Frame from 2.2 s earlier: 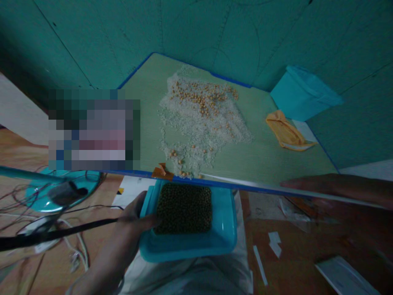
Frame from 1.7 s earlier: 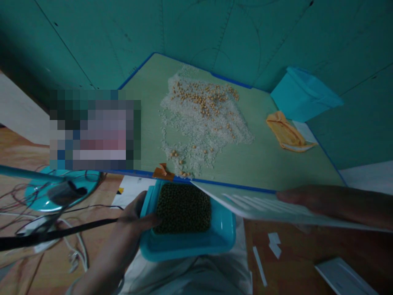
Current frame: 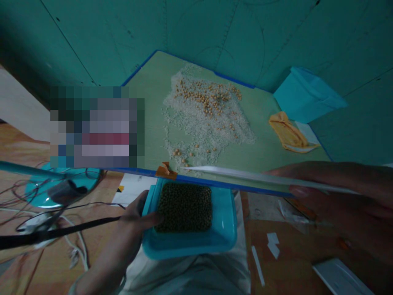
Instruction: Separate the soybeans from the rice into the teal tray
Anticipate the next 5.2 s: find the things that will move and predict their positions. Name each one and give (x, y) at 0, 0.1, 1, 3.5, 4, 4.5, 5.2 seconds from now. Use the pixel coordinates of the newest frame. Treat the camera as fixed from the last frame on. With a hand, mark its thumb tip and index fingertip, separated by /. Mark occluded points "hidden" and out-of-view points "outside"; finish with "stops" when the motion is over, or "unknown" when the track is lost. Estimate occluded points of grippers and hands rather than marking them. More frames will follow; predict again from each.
white slotted plastic scraper: (264, 178) (259, 173) hidden hidden hidden (267, 164) (263, 163)
right hand: (299, 194)/(277, 173) (296, 189)/(271, 168) unknown

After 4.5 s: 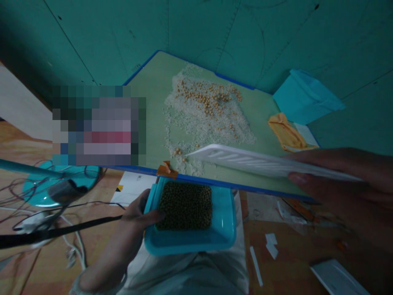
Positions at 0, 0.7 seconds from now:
right hand: (296, 180)/(280, 163) (293, 180)/(270, 165)

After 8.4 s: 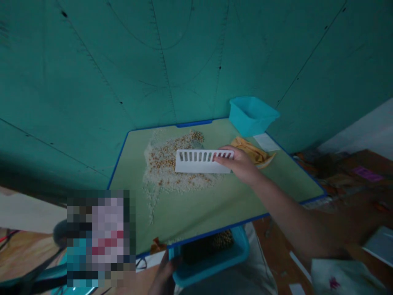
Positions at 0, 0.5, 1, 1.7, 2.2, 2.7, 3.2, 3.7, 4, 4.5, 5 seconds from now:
white slotted plastic scraper: (203, 161) (205, 145) (199, 165) (203, 173) (203, 178) (203, 214) (200, 216) (192, 187) (201, 184) (179, 175) (201, 175)
teal tray with dark green beans: (209, 253) hidden hidden (218, 256) (217, 257) stops
right hand: (214, 158)/(215, 155) (215, 146)/(216, 142) (211, 164)/(211, 160) (215, 172)/(215, 167) (215, 177)/(215, 171) (218, 211)/(219, 207) (214, 212)/(214, 205) (205, 185)/(207, 177) (216, 184)/(217, 177) (193, 177)/(194, 170) (212, 176)/(213, 168)

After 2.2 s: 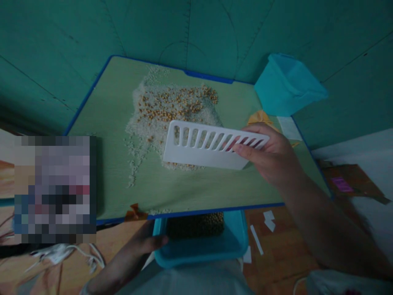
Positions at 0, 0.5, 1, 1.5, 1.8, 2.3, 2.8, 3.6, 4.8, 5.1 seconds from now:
white slotted plastic scraper: (212, 147) (203, 192) (197, 193) (193, 155) (209, 154) (179, 132) (209, 141) (206, 154) (207, 161) (205, 167)
teal tray with dark green beans: (201, 234) (199, 234) (197, 234) (196, 234) (196, 233) (197, 235) (198, 234) (195, 233) stops
right hand: (231, 149)/(234, 141) (226, 194)/(228, 188) (218, 192)/(220, 185) (214, 156)/(218, 147) (231, 159)/(238, 150) (200, 140)/(203, 131) (226, 146)/(230, 136) (224, 157)/(227, 149) (227, 162)/(231, 156) (227, 167)/(230, 161)

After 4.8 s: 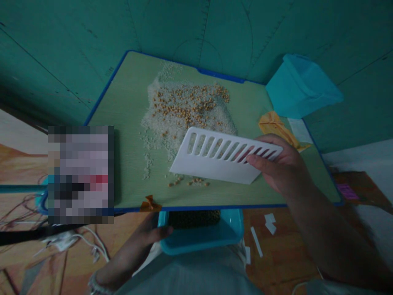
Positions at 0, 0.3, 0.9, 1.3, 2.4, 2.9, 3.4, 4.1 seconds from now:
white slotted plastic scraper: (222, 157) (221, 162) (218, 175) (214, 184) (232, 166) (228, 176) (225, 188) (214, 170)
left hand: (172, 226)/(178, 205) (172, 226)/(178, 205) (163, 226)/(172, 209) (158, 225)/(167, 209) (160, 228)/(169, 208) (162, 229)/(169, 210) (162, 229)/(169, 215) (161, 228)/(169, 207)
right hand: (244, 158)/(246, 153) (245, 162)/(245, 157) (238, 173)/(240, 167) (235, 181)/(235, 175) (257, 165)/(256, 161) (248, 174)/(250, 169) (247, 185)/(249, 180) (236, 167)/(238, 160)

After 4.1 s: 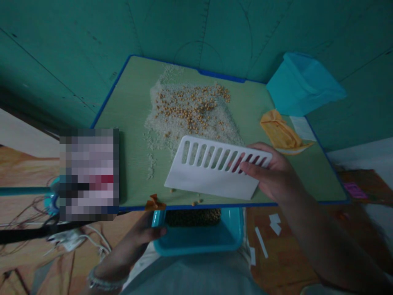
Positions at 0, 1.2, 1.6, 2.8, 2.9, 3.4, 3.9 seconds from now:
white slotted plastic scraper: (216, 168) (250, 153) (255, 167) (252, 181) (253, 182) (234, 171) (233, 119)
right hand: (237, 165)/(240, 158) (272, 154)/(278, 146) (277, 161)/(282, 152) (278, 181)/(283, 170) (280, 181)/(285, 169) (257, 171)/(263, 159) (254, 130)/(267, 119)

